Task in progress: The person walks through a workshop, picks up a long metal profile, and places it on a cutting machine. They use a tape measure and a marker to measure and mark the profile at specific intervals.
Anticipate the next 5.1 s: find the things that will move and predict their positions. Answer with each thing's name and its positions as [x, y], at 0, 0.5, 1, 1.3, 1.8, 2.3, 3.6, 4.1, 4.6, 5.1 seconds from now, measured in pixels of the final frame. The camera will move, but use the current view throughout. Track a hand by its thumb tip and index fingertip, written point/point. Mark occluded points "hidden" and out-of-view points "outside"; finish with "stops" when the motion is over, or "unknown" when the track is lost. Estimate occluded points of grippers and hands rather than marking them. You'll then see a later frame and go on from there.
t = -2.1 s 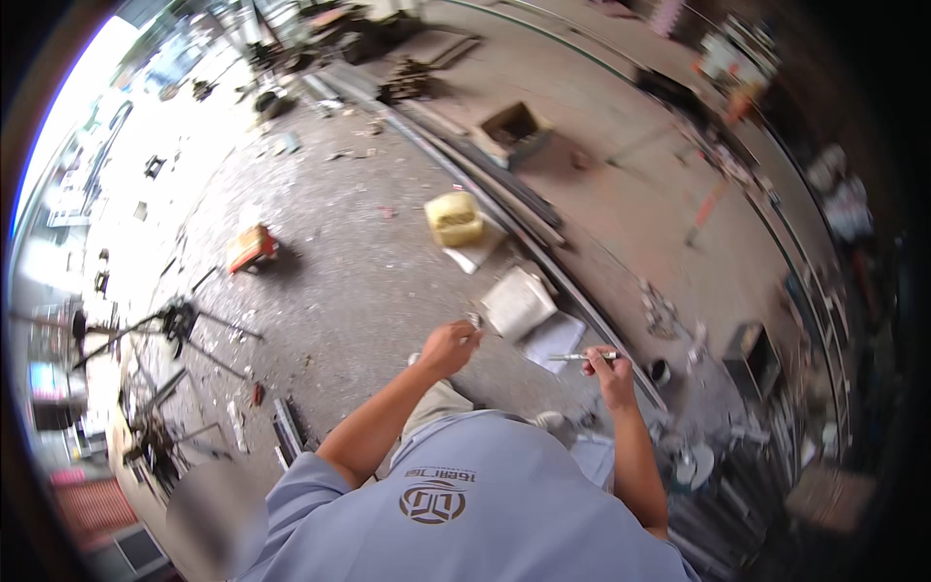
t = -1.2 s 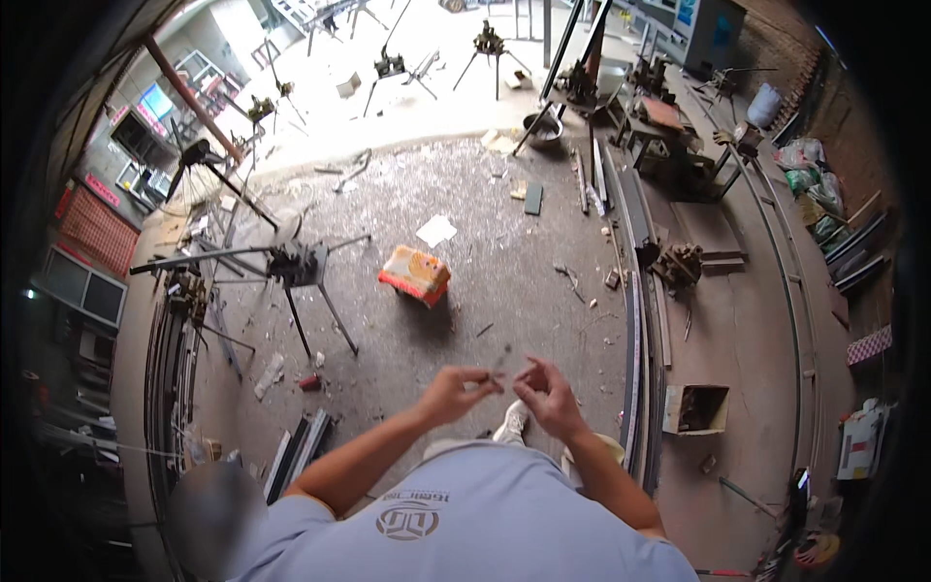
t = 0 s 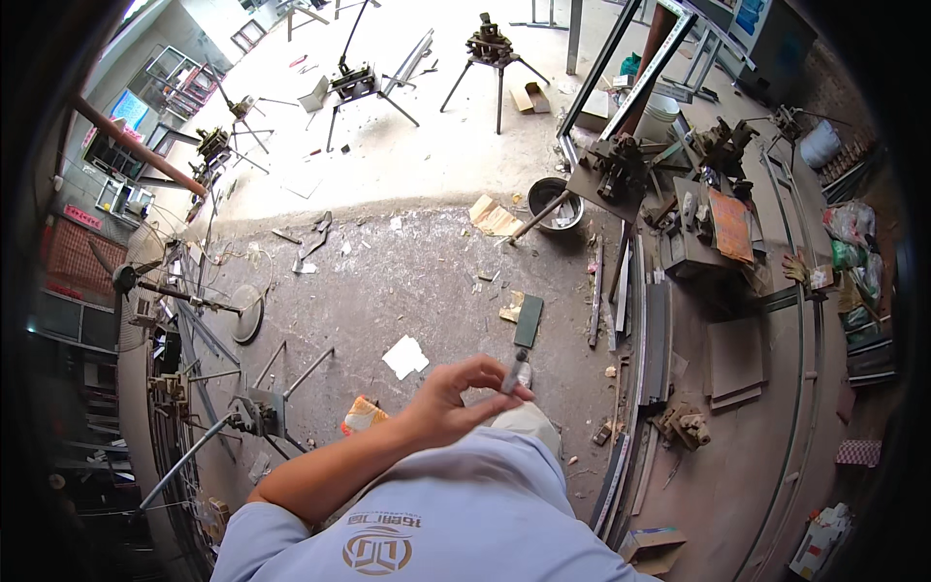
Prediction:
white marker pen: [514, 372] [343, 359] [353, 131] [357, 141] [344, 106] [353, 22] outside outside outside outside
left hand: [501, 411]/[500, 394] [348, 370]/[338, 367] [354, 142]/[349, 143] [355, 145]/[351, 144] [345, 108]/[340, 111] [355, 24]/[353, 25] outside outside outside outside
right hand: [553, 478]/[554, 480] [562, 374]/[563, 375] [512, 259]/[515, 260] [497, 224]/[500, 228] [488, 142]/[491, 148] [447, 64]/[451, 68] [494, 25]/[496, 30] [529, 24]/[532, 28] [584, 16]/[587, 21] [612, 28]/[613, 33]

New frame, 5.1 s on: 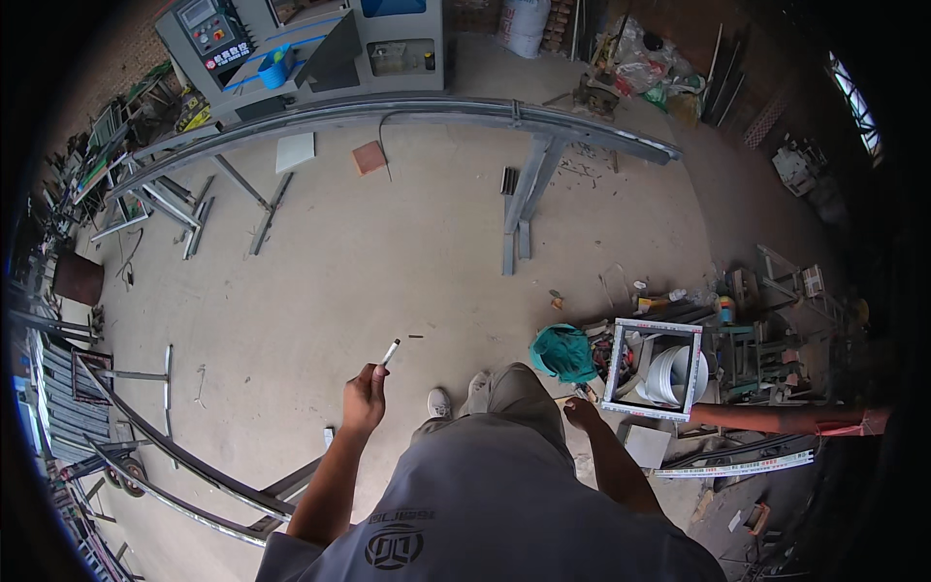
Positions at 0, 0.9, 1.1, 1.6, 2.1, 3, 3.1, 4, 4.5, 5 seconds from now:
white marker pen: [387, 356] [569, 154] [598, 152] [643, 140] [660, 137] [752, 150] [749, 152] [769, 175] [771, 188] [789, 207]
left hand: [382, 369]/[383, 379] [568, 158]/[566, 168] [597, 156]/[595, 164] [643, 141]/[643, 144] [663, 144]/[659, 145] [753, 153]/[750, 153] [750, 155]/[747, 154] [768, 175]/[766, 171] [771, 190]/[769, 186] [789, 208]/[787, 204]
right hand: [562, 409]/[564, 406] [638, 307]/[637, 309] [639, 325]/[638, 330] [628, 318]/[623, 325] [727, 276]/[725, 280] [733, 253]/[730, 258] [733, 254]/[729, 260] [762, 266]/[758, 268] [790, 270]/[787, 273] [802, 275]/[801, 279]

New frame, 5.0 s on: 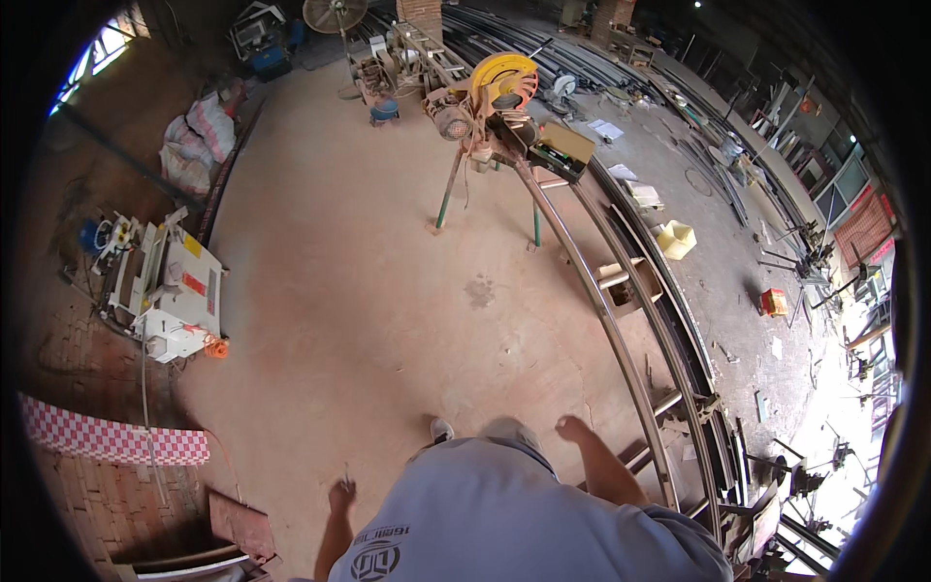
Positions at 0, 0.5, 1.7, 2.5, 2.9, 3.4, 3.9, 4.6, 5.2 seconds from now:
white marker pen: [346, 476] [317, 360] [360, 269] [390, 245] [390, 236] [343, 272] [268, 208] hidden hidden
metal mortise lock body: [550, 157] [550, 157] [546, 158] [541, 142] [495, 152] [397, 153] [261, 185] [230, 238] [212, 263]
left hand: [353, 481]/[347, 490] [326, 363]/[324, 374] [364, 271]/[357, 281] [397, 246]/[391, 257] [398, 235]/[394, 246] [351, 268]/[352, 280] [252, 206]/[266, 210] [245, 355]/[258, 364] [206, 406]/[220, 410]
right hand: [552, 428]/[557, 425] [550, 375]/[555, 378] [557, 189]/[560, 182] [553, 177]/[555, 175] [500, 177]/[505, 179] [401, 161]/[407, 169] [265, 193]/[267, 209] [229, 242]/[237, 243] [251, 264]/[258, 257]

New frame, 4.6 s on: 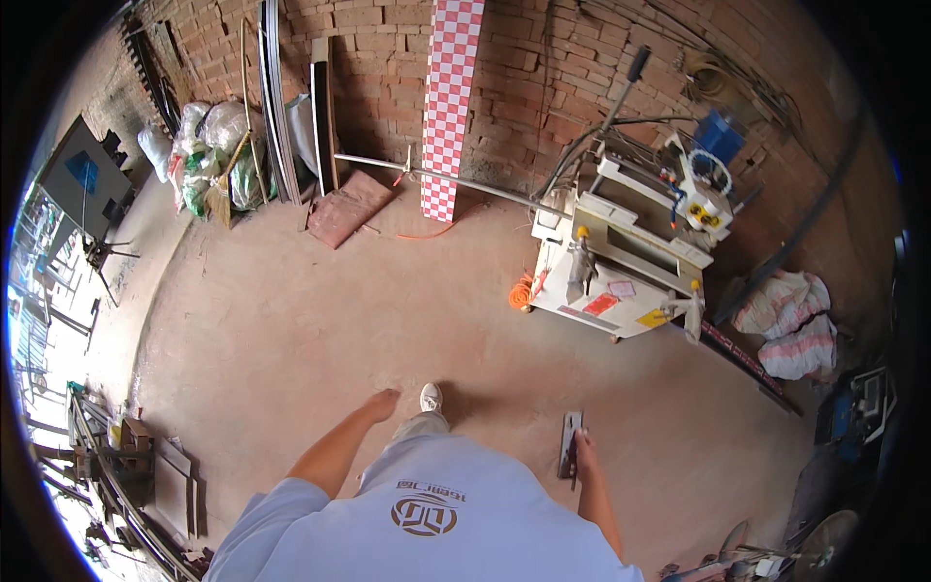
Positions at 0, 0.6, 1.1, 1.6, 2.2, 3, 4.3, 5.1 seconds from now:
metal mortise lock body: [569, 445] [563, 402] [557, 367] hidden hidden hidden [501, 360] [482, 442]
left hand: [399, 388]/[395, 391] [393, 287]/[388, 299] [396, 208]/[388, 209] [405, 202]/[400, 214] [408, 202]/[402, 218] [411, 215]/[404, 224] [377, 287]/[360, 294] [467, 281]/[462, 281]
right hand: [577, 430]/[569, 438] [547, 429]/[549, 442] [555, 370]/[554, 387] [522, 402]/[526, 420] [509, 377]/[512, 397] [518, 372]/[520, 393] [503, 356]/[498, 373] [498, 437]/[486, 447]

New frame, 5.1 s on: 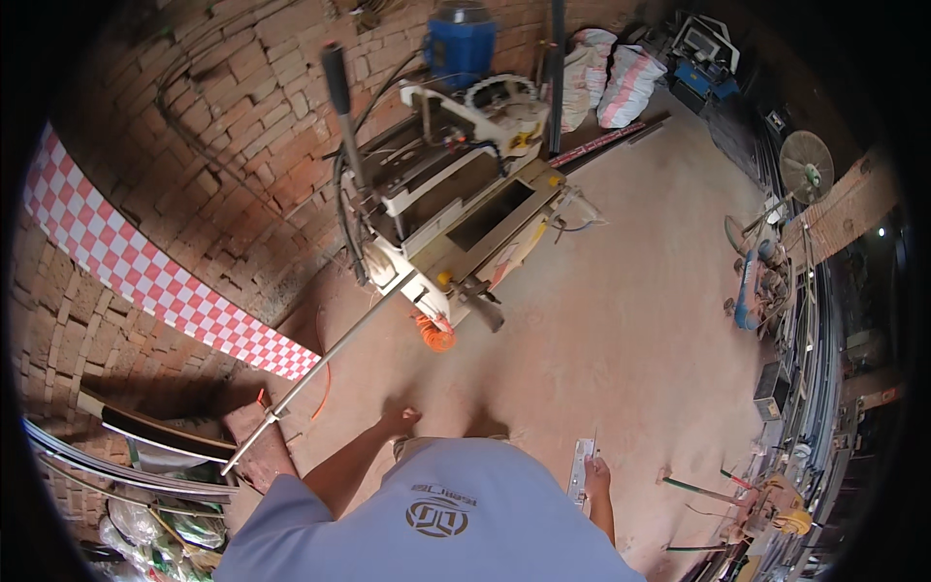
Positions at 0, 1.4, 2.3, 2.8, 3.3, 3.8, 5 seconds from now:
metal mortise lock body: [582, 471] [704, 237] [664, 129] [629, 98] [611, 92] [630, 105] [669, 179]
left hand: [422, 416]/[415, 415] [706, 237]/[707, 244] [665, 127]/[665, 131] [636, 99]/[629, 102] [619, 93]/[613, 95] [632, 101]/[627, 108] [673, 172]/[674, 178]
right hand: [586, 458]/[586, 469] [721, 245]/[704, 243] [705, 154]/[695, 157] [680, 165]/[677, 169] [661, 135]/[660, 139] [636, 117]/[636, 120] [598, 155]/[594, 155]

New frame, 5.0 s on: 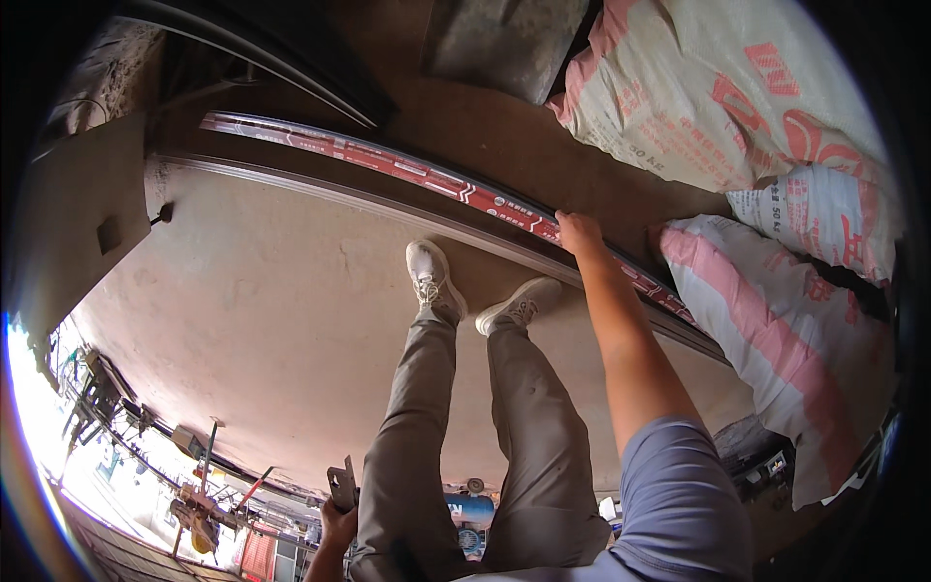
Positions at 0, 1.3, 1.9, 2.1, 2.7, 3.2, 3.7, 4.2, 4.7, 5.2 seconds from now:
metal mortise lock body: [343, 487] [311, 463] [337, 565] [326, 580] [293, 544] [236, 534] [165, 507] [86, 436] [48, 394] hidden
long metal profile with red film: [487, 199] [443, 457] [392, 581] outside [185, 562] [126, 515] [80, 455] [58, 424] [37, 386] hidden
left hand: [360, 503]/[355, 498] [334, 487]/[332, 478] [334, 575]/[343, 562] outside/[343, 580] [292, 545]/[296, 540] [233, 534]/[238, 531] [161, 506]/[164, 501] [82, 438]/[82, 426] [44, 396]/[49, 391] unknown
right hand: [558, 234]/[560, 222] [619, 511]/[646, 504] outside/[621, 577] outside outside [186, 568]/[198, 578] [104, 492]/[107, 495] [72, 459]/[78, 465] [43, 417]/[49, 417] unknown

